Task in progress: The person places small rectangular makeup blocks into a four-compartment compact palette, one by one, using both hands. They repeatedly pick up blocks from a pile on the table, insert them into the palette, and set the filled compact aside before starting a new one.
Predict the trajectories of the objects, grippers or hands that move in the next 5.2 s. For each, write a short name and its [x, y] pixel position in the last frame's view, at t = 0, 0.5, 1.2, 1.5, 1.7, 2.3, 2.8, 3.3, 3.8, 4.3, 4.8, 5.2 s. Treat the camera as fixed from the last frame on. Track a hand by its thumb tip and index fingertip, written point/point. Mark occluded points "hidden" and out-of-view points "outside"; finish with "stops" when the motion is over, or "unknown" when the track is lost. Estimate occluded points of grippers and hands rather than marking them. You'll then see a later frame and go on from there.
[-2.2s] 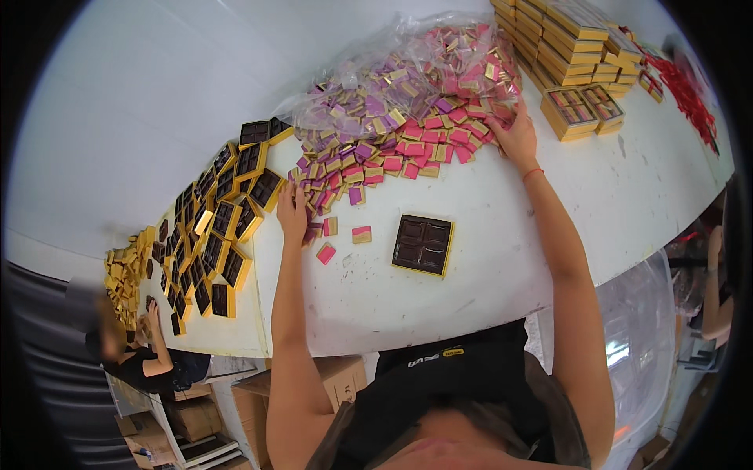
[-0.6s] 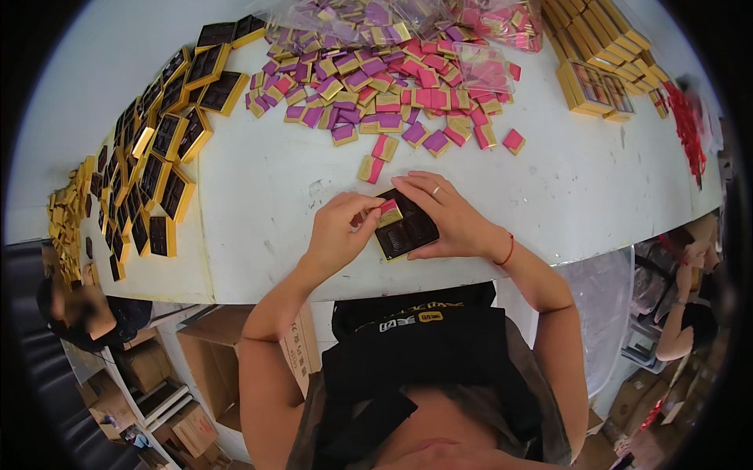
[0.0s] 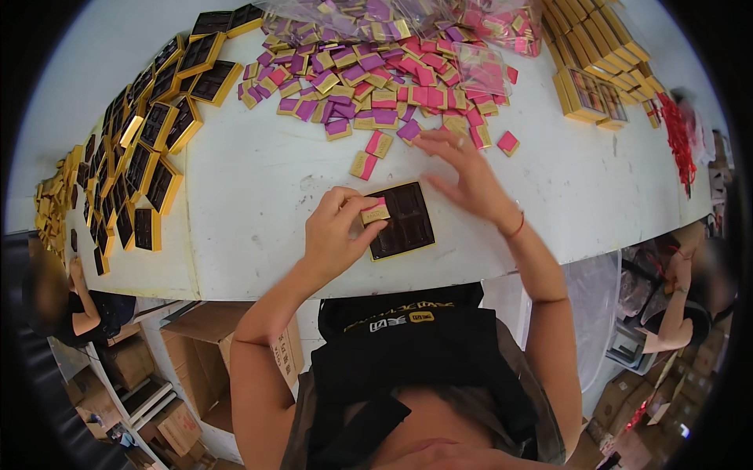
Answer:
pink and gold block: [374, 210] [376, 207] [391, 209] [392, 211] [390, 211] [394, 188] [402, 191] [402, 194] [397, 201] stops
purple and gold block: [433, 154] [434, 167] [418, 189] [416, 203] [420, 210] [397, 220] [407, 227] stops
pink and gold block: [364, 166] [364, 166] [364, 166] [364, 166] [364, 166] [364, 166] [364, 166] [364, 166] [366, 162] [348, 170] [353, 251] [375, 245]
purple and gold block: [409, 132] [409, 132] [409, 132] [409, 132] [409, 132] [409, 132] [409, 132] [409, 132] [416, 124] [405, 173] [389, 194] [368, 204]
left hand: [376, 218]/[373, 203] [376, 220]/[372, 203] [383, 236]/[392, 198] [383, 236]/[391, 193] [381, 234]/[386, 198] [372, 198]/[392, 178] [393, 215]/[399, 192] [394, 235]/[407, 201] [377, 170]/[365, 147] [343, 174]/[349, 163] [356, 255]/[356, 242] [376, 255]/[388, 245]
right hand: [426, 185]/[419, 138] [442, 146]/[425, 153] [427, 188]/[423, 176] [432, 206]/[425, 195] [433, 207]/[425, 198] [413, 221]/[402, 213] [422, 250]/[406, 224] [426, 231]/[416, 207] [422, 130]/[419, 121] [413, 182]/[403, 156] [392, 194]/[377, 177] [383, 205]/[372, 195]

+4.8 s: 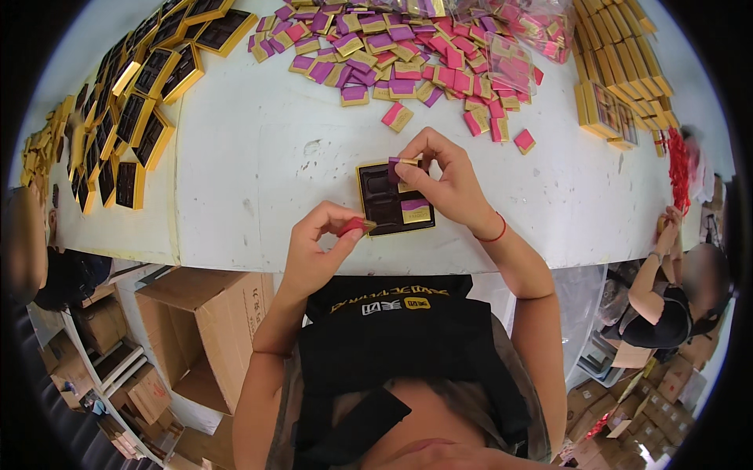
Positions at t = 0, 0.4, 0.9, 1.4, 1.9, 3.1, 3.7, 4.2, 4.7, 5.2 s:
gold four-compartment palette tray: [395, 196] [395, 196] [395, 196] [395, 196] [395, 196] [402, 199] [587, 104] [612, 108] stops
gold four-compartment palette tray: hidden [246, 92] [246, 92] [246, 92] [246, 92] [246, 92] [241, 94] [292, 144] [394, 200] [393, 200]
pink and gold block: [356, 227] [379, 223] [380, 224] [390, 223] [389, 214] [384, 214] hidden hidden hidden hidden
purple and gold block: [402, 172] [377, 179] [378, 185] [381, 183] [381, 183] [383, 182] hidden hidden hidden hidden
clear plastic lid: [511, 66] [511, 66] [511, 66] [511, 66] [512, 65] [399, 198] [590, 103] [615, 106] stops
pink and gold block: hidden hidden hidden hidden hidden hidden hidden hidden [424, 173] [382, 183]
left hand: [358, 231]/[359, 217] [377, 233]/[393, 225] [375, 237]/[384, 231] [371, 233]/[377, 228] [378, 218]/[387, 203] [389, 239]/[364, 174] [254, 117]/[216, 86] [293, 183]/[265, 140] [391, 237]/[361, 171] [397, 238]/[367, 171]
right hand: [404, 172]/[392, 151] [392, 182]/[383, 169] [394, 192]/[383, 178] [399, 244]/[373, 207] [511, 105]/[523, 77] [416, 238]/[393, 176] [560, 119]/[596, 100] [497, 125]/[506, 107] [438, 167]/[441, 157] [390, 187]/[384, 185]

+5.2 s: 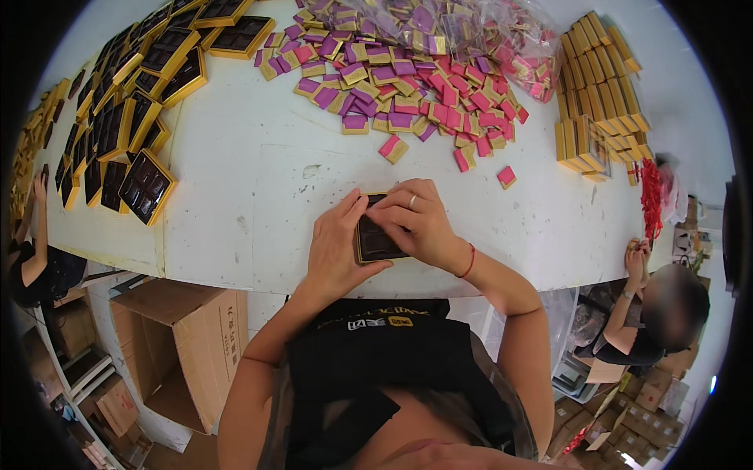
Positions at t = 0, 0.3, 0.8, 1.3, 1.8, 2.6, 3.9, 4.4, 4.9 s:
purple and gold block: [400, 122] [400, 122] [412, 156] [426, 198] [404, 212] [404, 208] [401, 210] [403, 212] [409, 215]
purple and gold block: hidden hidden hidden [433, 149] [433, 149] [381, 238] [375, 243] [377, 243] [381, 246]
pink and gold block: hidden hidden hidden [465, 159] [465, 159] [465, 159] [419, 223] [405, 241] [409, 246]
left hand: [384, 264]/[364, 199] [384, 264]/[372, 210] [386, 261]/[379, 210] [385, 262]/[381, 211] [384, 261]/[378, 210] [382, 260]/[368, 201] [365, 263]/[376, 242] [367, 265]/[378, 243] [389, 265]/[404, 243]
right hand: [383, 216]/[378, 214] [396, 191]/[391, 185] [421, 118]/[417, 103] [429, 199]/[422, 179] [418, 221]/[400, 208] [385, 247]/[383, 225] [426, 218]/[430, 210] [413, 247]/[411, 237] [447, 49]/[480, 25]

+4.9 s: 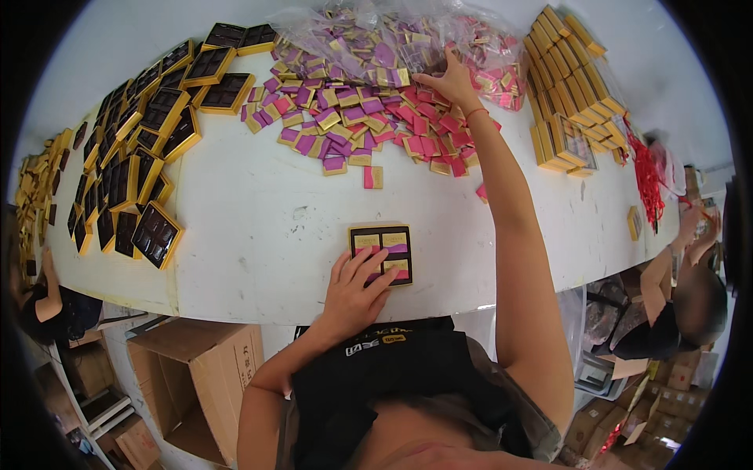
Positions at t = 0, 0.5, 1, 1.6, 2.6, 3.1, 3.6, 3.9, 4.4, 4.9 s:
gold four-compartment palette tray: [381, 255] [385, 256] [391, 254] [585, 136] [577, 141] stops
gold four-compartment palette tray: [156, 235] [156, 235] [156, 235] [156, 224] [391, 270] [389, 271] [389, 271] [389, 271] [389, 271] [369, 247]
clear plastic lid: [428, 56] [388, 255] [390, 253] [588, 135] [582, 140] stops
clear plastic lid: hidden hidden hidden hidden [451, 41] [476, 130] stops
pink and gold block: [373, 177] [373, 177] [373, 177] [373, 177] [373, 177] [373, 177] [365, 198] [357, 199] [367, 264] [340, 285]
pink and gold block: hidden hidden hidden hidden hidden hidden [410, 148] [423, 203] [403, 278] [377, 257]
left hand: [383, 291]/[394, 269] [385, 291]/[354, 236] [380, 295]/[367, 246] [168, 221]/[129, 222] [396, 306]/[387, 254] [367, 222]/[375, 190] [362, 208]/[371, 182] [357, 214]/[356, 194] [383, 264]/[369, 251] [355, 281]/[346, 266]
right hand: [414, 78]/[442, 48] [407, 284]/[383, 235] [402, 288]/[384, 248] [564, 135]/[587, 127] [442, 68]/[441, 62] [456, 158]/[454, 141] [419, 155]/[416, 145] [431, 197]/[418, 190] [415, 280]/[414, 272] [394, 260]/[394, 253]

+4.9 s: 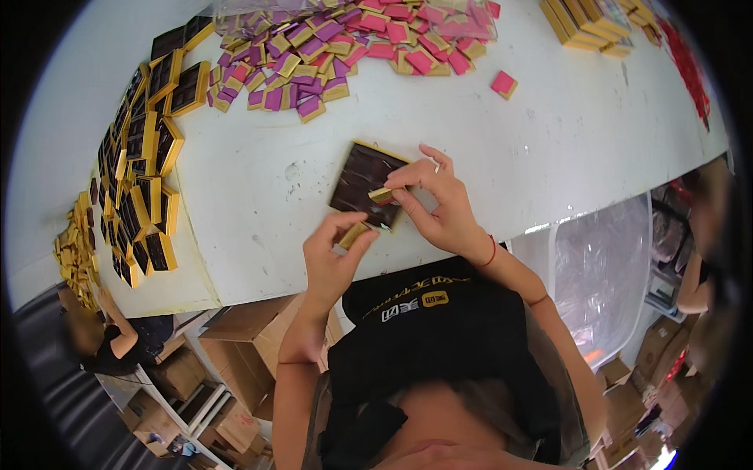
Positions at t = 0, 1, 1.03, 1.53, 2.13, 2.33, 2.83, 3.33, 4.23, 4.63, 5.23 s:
gold four-compartment palette tray: [369, 186] [366, 179] [366, 179] [368, 192] [369, 195] [369, 195] [369, 195] [369, 195] [374, 199] [373, 196] [384, 203]
clear plastic lid: [464, 18] [464, 18] [464, 18] [464, 18] [464, 18] [464, 18] [464, 18] [464, 18] [464, 18] [454, 12] [385, 202]
pink and gold block: [354, 235] [332, 171] [333, 169] [353, 184] [349, 185] [349, 185] [349, 185] [349, 185] [355, 190] [354, 185] [370, 190]
pink and gold block: [382, 195] [379, 195] [379, 195] [386, 208] [388, 207] [388, 207] [388, 207] [388, 207] [392, 214] [392, 210] [402, 215]
purple and gold block: [311, 108] [311, 108] [311, 108] [311, 108] [309, 107] [308, 107] [307, 131] [358, 216] [361, 221] [360, 219] [368, 224]
purple and gold block: hidden hidden hidden hidden hidden hidden [389, 98] [391, 160] [383, 184] [384, 178] [395, 184]
purple and gold block: hidden hidden hidden hidden hidden hidden [383, 112] [392, 95] stops
left hand: [369, 226]/[355, 212] [343, 174]/[334, 158] [342, 172]/[336, 155] [364, 217]/[351, 174] [324, 121]/[313, 97] [318, 123]/[310, 103] [297, 132]/[298, 115] [348, 213]/[356, 200] [370, 238]/[365, 217] [375, 240]/[349, 207] [389, 238]/[336, 179]
right hand: [404, 193]/[398, 186] [391, 196]/[381, 189] [391, 197]/[381, 189] [404, 227]/[392, 204] [342, 106]/[331, 83] [338, 93]/[334, 80] [387, 101]/[384, 97] [397, 171]/[383, 156] [402, 206]/[385, 182] [460, 34]/outside [405, 197]/[392, 173]

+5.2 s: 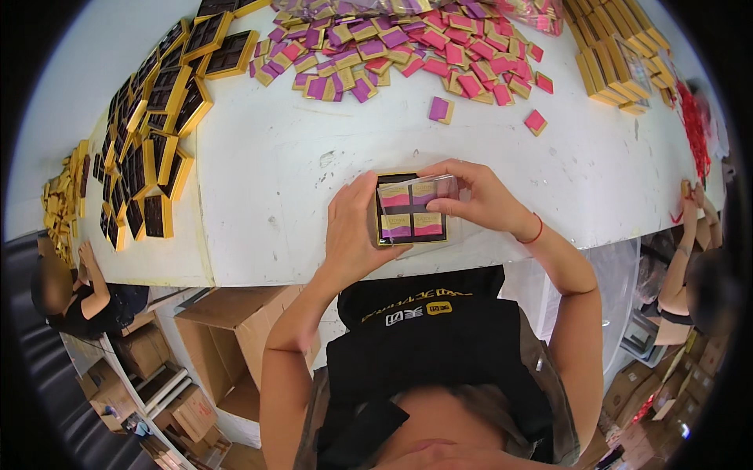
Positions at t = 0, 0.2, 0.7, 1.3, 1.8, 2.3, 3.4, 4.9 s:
gold four-compartment palette tray: [411, 209] [410, 207] [407, 215] [497, 156] [636, 65] stops
gold four-compartment palette tray: hidden hidden hidden [156, 169] [257, 129] [434, 206] stops
clear plastic lid: [420, 207] [410, 211] [403, 217] [498, 154] [640, 65] stops
purple and gold block: [441, 110] [441, 110] [441, 110] [441, 110] [441, 110] [441, 110] [407, 182] [404, 196]
pink and gold block: hidden hidden hidden hidden hidden [451, 81] [458, 175] [435, 198]
left hand: [407, 244]/[370, 176] [408, 242]/[369, 174] [409, 262]/[377, 176] [162, 179]/[139, 180] [255, 171]/[239, 162] [425, 175]/[417, 157] [402, 186]/[415, 167] [345, 95]/[340, 74]
right hand: [434, 207]/[425, 182] [425, 199]/[423, 167] [428, 209]/[406, 177] [487, 199]/[498, 138] [624, 64]/[645, 60] [457, 95]/[455, 72] [464, 180]/[456, 160] [462, 146]/[462, 117]

